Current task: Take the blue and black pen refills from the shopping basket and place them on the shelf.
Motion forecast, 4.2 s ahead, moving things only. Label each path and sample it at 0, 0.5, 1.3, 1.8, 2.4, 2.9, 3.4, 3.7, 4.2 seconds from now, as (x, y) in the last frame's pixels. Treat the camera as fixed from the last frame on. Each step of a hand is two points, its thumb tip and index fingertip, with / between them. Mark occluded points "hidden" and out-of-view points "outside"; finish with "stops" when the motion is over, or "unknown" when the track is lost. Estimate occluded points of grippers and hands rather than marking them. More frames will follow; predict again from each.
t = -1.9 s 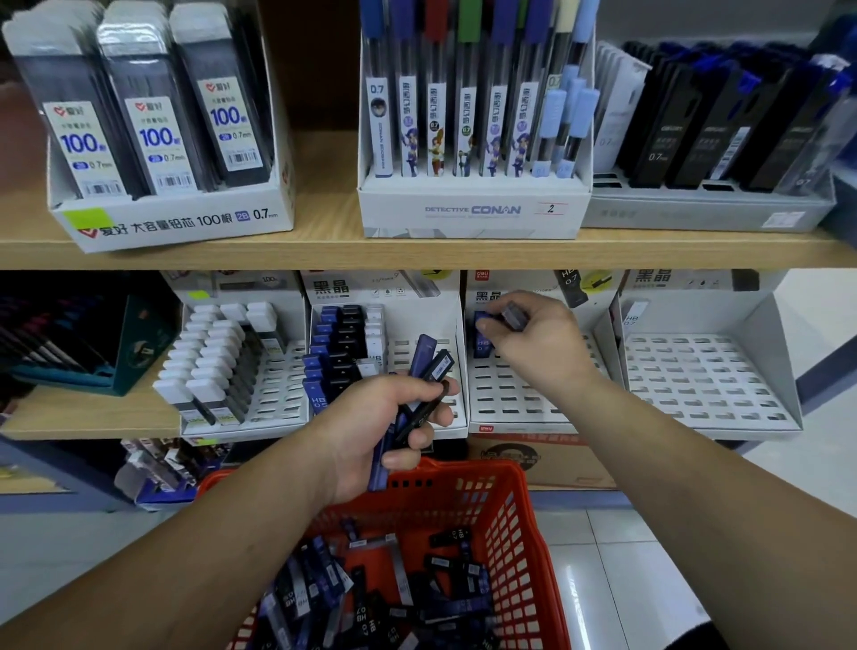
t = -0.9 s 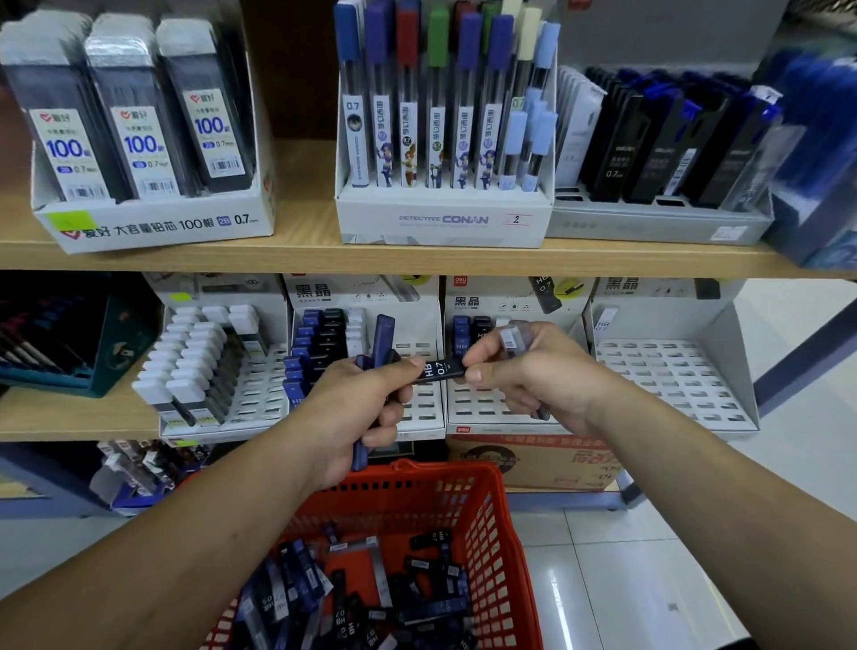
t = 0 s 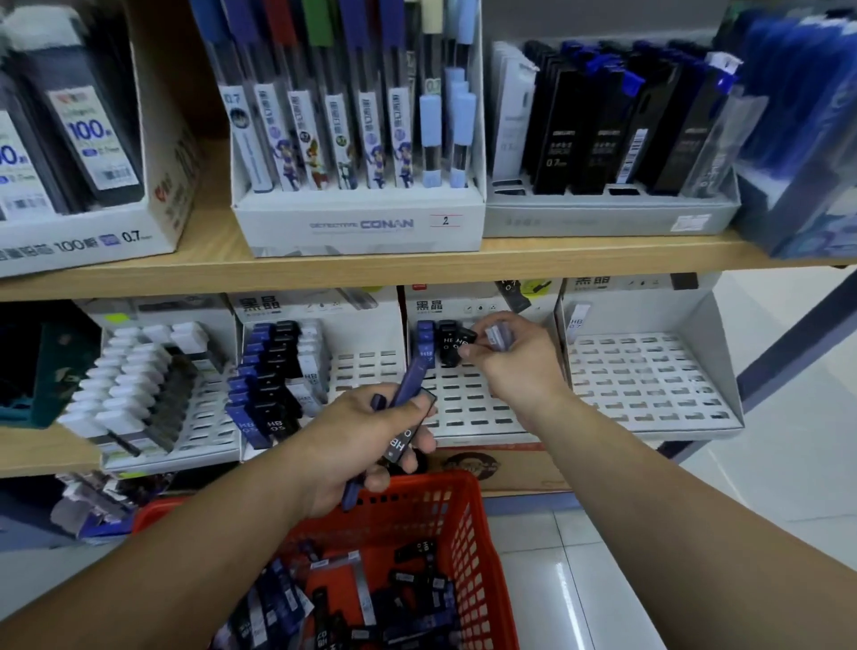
black refill case: (466, 338) (449, 345) (448, 337) stops
blue refill case: (412, 379) (390, 382) (389, 373) (386, 373) (349, 409) (323, 373) (339, 334) (333, 341) (329, 333)
black refill case: (406, 432) (395, 406) (315, 362) (312, 363) (290, 463) (231, 454) (280, 400) (254, 400) (244, 390)
blue refill case: (355, 485) (325, 481) (280, 478) (281, 471) (231, 470) (192, 469) (213, 416) (194, 413) (167, 402)
clear grey refill case: (497, 336) (483, 336) (480, 345) (459, 358) (388, 373) (363, 355) (375, 320) (367, 326) (348, 323)
left hand: (427, 398)/(429, 415) (406, 403)/(406, 410) (348, 373)/(337, 399) (345, 364)/(348, 392) (295, 487)/(290, 495) (246, 453)/(217, 494) (275, 410)/(272, 387) (260, 413)/(262, 394) (241, 412)/(229, 391)
right hand: (464, 349)/(473, 335) (459, 352)/(463, 339) (435, 368)/(433, 358) (414, 359)/(420, 400) (357, 386)/(362, 367) (333, 358)/(332, 352) (352, 326)/(343, 319) (350, 334)/(336, 328) (336, 326)/(331, 318)

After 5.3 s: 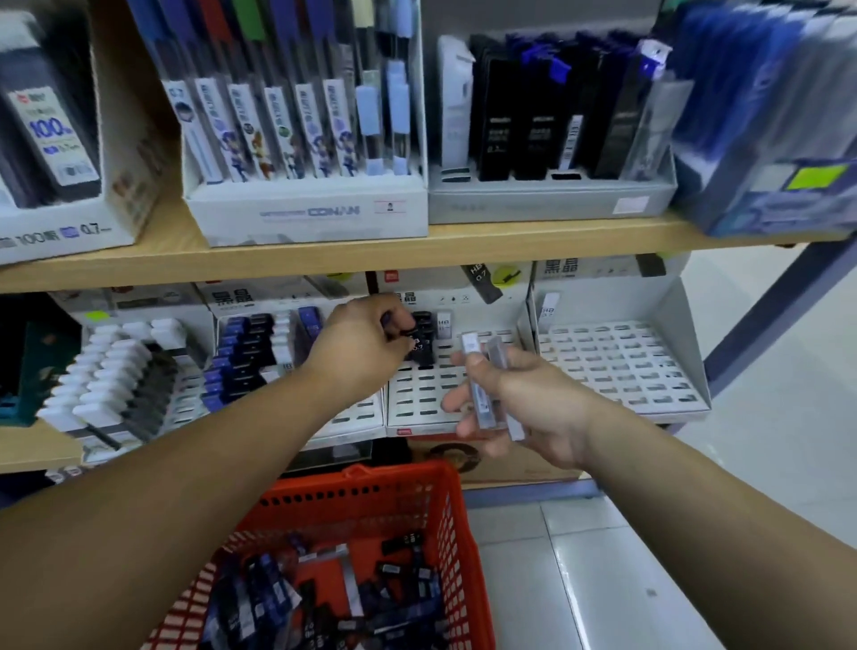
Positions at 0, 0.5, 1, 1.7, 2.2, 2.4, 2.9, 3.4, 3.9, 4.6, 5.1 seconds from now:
blue refill case: hidden hidden (391, 333) (336, 373) (373, 350) (433, 352) (506, 353) (495, 436) (466, 421) (361, 367) (217, 444)
clear grey refill case: (478, 381) (487, 365) (458, 370) (395, 354) (429, 325) (489, 327) (568, 337) (556, 358) (539, 346) (412, 398) (258, 436)
clear grey refill case: (506, 390) (519, 380) (504, 373) (478, 367) (486, 350) (540, 344) (607, 363) (570, 362) (561, 360) (488, 357) (326, 362)
left hand: (409, 338)/(410, 330) (409, 337)/(415, 330) (433, 345)/(449, 324) (365, 369)/(375, 378) (403, 350)/(410, 355) (465, 350)/(468, 354) (538, 350)/(546, 354) (532, 369)/(539, 365) (509, 351)/(513, 355) (411, 361)/(399, 370) (261, 436)/(248, 472)
right hand: (468, 358)/(453, 363) (483, 372)/(470, 364) (464, 368)/(454, 383) (468, 362)/(459, 363) (507, 373)/(507, 360) (556, 339)/(562, 346) (646, 341)/(633, 351) (608, 341)/(595, 327) (605, 348)/(594, 350) (523, 327)/(519, 322) (338, 335)/(339, 328)

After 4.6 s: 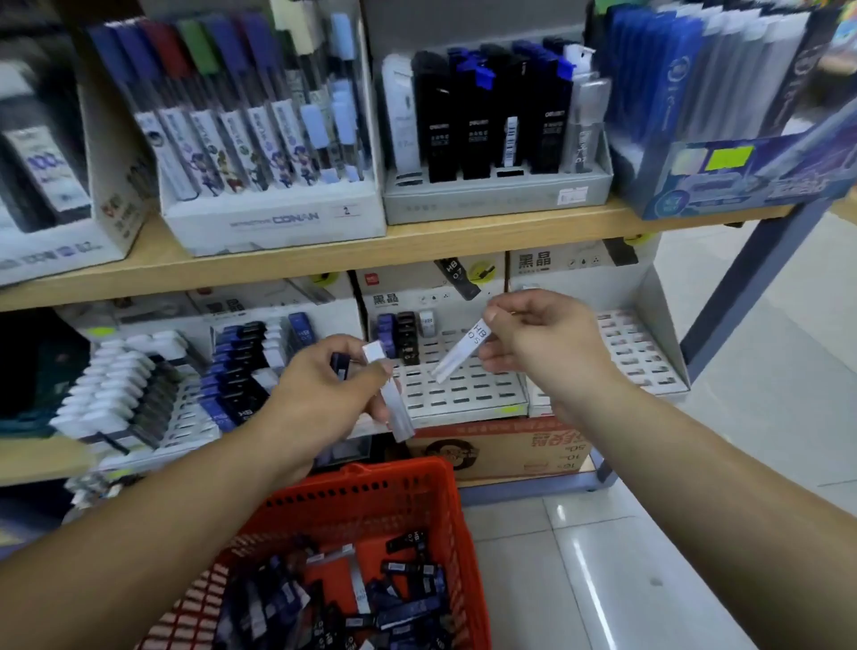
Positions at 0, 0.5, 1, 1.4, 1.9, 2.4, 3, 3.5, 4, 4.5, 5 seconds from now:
blue refill case: (340, 365) (224, 442) (210, 440) (187, 487) (190, 469) (233, 418) (287, 398) (313, 342) (312, 337) (310, 341) (304, 344)
clear grey refill case: (390, 391) (240, 437) (210, 456) (217, 440) (263, 421) (243, 412) (309, 355) (322, 327) (323, 315) (310, 326) (386, 371)
clear grey refill case: (462, 350) (318, 362) (289, 390) (268, 378) (275, 395) stops
left hand: (387, 357)/(377, 366) (251, 435)/(239, 469) (236, 423)/(234, 443) (229, 457)/(239, 428) (182, 391)/(200, 435) (187, 383)/(197, 404) (238, 436)/(245, 439) (255, 424)/(263, 427) (253, 420)/(261, 426) (244, 424)/(254, 429) (325, 421)/(332, 414)
right hand: (492, 319)/(489, 315) (320, 336)/(319, 330) (297, 370)/(280, 367) (269, 382)/(253, 379) (270, 390)/(266, 387) (216, 442)/(226, 427) (292, 372)/(285, 371) (310, 331)/(304, 326) (312, 316)/(299, 307) (310, 338)/(293, 325) (369, 345)/(371, 347)

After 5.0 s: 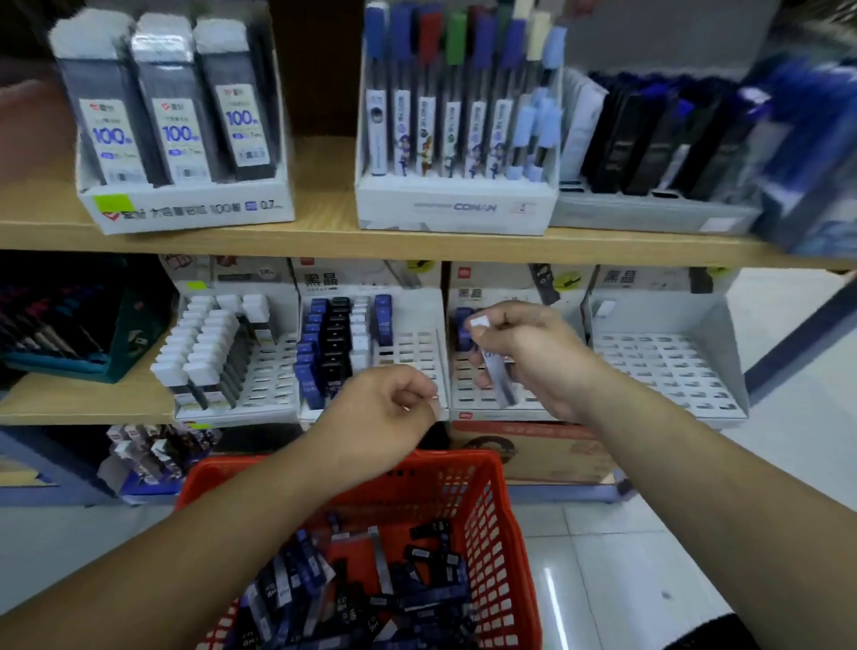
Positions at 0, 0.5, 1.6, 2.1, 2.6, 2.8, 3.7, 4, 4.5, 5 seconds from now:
clear grey refill case: (493, 360) (667, 339) (607, 331) (607, 321) stops
black refill case: hidden hidden hidden hidden hidden hidden (410, 573) (417, 532) (470, 578) (461, 587)
left hand: (434, 399)/(438, 394) (611, 404)/(610, 375) (608, 417)/(615, 383) (427, 550)/(441, 533) (345, 631)/(344, 601) (335, 646)/(340, 622) outside/(336, 639) (334, 645)/(337, 629) outside/(398, 549) outside/(375, 600)
right hand: (474, 334)/(472, 336) (684, 336)/(695, 330) (623, 321)/(630, 300) (459, 527)/(490, 554) outside/(422, 549) outside/(418, 539) (397, 604)/(417, 571) (394, 551)/(406, 555) (431, 589)/(430, 588) (423, 584)/(431, 593)

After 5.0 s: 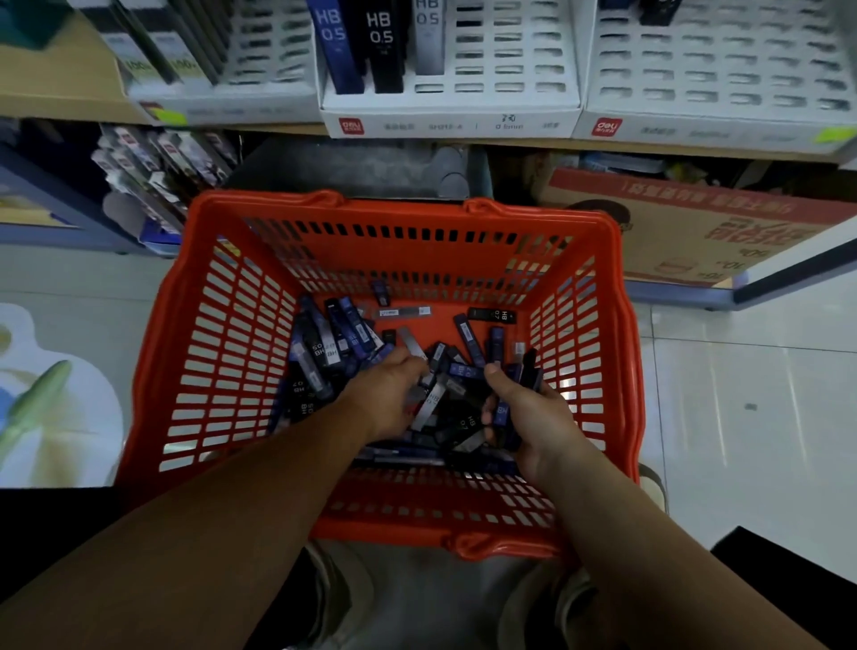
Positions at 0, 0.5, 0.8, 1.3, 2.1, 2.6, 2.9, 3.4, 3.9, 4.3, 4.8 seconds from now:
black refill case: (528, 371) (515, 360) (507, 353) (492, 339) (534, 8) outside outside outside outside outside outside
bunch of blue and grey refill cases: hidden hidden (399, 411) (393, 352) outside outside outside (560, 9) (526, 30) outside outside
blue refill case: (503, 406) (487, 416) (490, 416) (499, 378) (557, 140) (660, 134) outside outside outside outside outside
blue refill case: hidden hidden hidden hidden (655, 216) (645, 35) outside outside outside outside outside
clear grey refill case: hidden hidden hidden hidden hidden (578, 42) outside hidden hidden hidden hidden
left hand: (413, 417)/(424, 372) (401, 462)/(402, 394) (399, 443)/(387, 398) (394, 377)/(384, 369) outside outside outside (655, 26)/(600, 46) (632, 47)/(577, 66) (792, 55)/(757, 58) outside
right hand: (485, 363)/(489, 373) (460, 379)/(467, 379) (461, 377)/(467, 381) (438, 370)/(461, 375) (417, 213)/(473, 176) (549, 126)/(531, 125) outside outside outside outside outside

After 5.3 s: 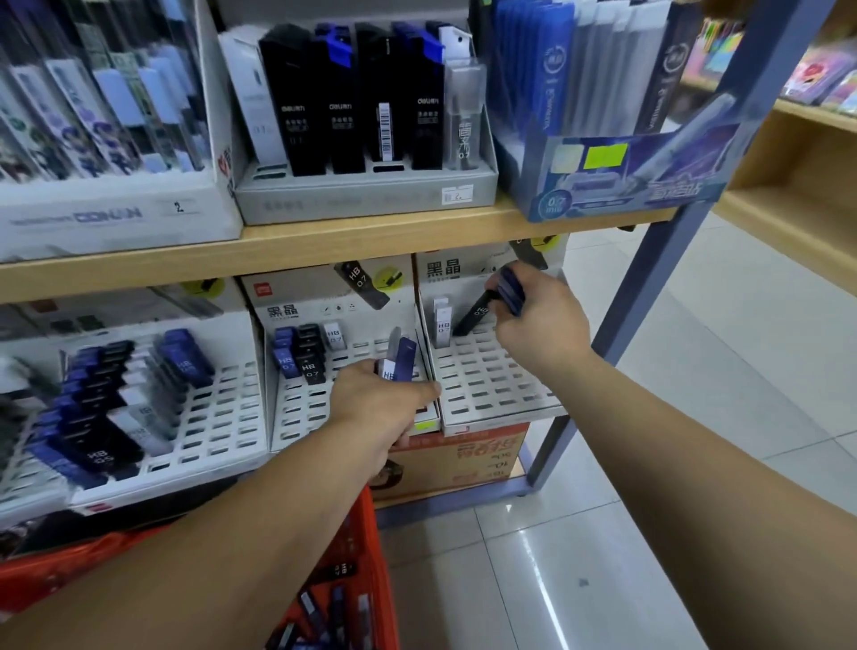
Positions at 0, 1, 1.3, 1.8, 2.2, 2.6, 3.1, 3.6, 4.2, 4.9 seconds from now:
bunch of blue and grey refill cases: (399, 365) (291, 391) (193, 375) (192, 389) (228, 395) (217, 387) (236, 402) (278, 405) (362, 379) (390, 339)
blue refill case: (506, 292) (443, 343) (302, 428) (280, 407) (279, 442) (242, 375) hidden hidden hidden hidden
blue refill case: (514, 285) (463, 354) (352, 409) (363, 399) (335, 431) (346, 429) (336, 441) (374, 421) (477, 378) (520, 327)
clear grey refill case: hidden hidden (323, 404) (343, 392) (313, 427) (327, 423) (314, 447) (359, 437) (415, 401) (437, 360)
left hand: (442, 378)/(407, 383) (351, 403)/(323, 403) (256, 362)/(247, 383) (248, 402)/(248, 403) (286, 398)/(284, 411) (270, 398)/(260, 402) (293, 399)/(286, 415) (337, 430)/(322, 424) (407, 387)/(383, 383) (420, 355)/(405, 353)
right hand: (496, 306)/(492, 286) (415, 345)/(427, 344) (291, 423)/(273, 419) (296, 402)/(306, 399) (273, 443)/(256, 463) (315, 421)/(298, 423) (309, 394)/(291, 443) (372, 421)/(363, 425) (488, 363)/(495, 380) (528, 322)/(526, 319)

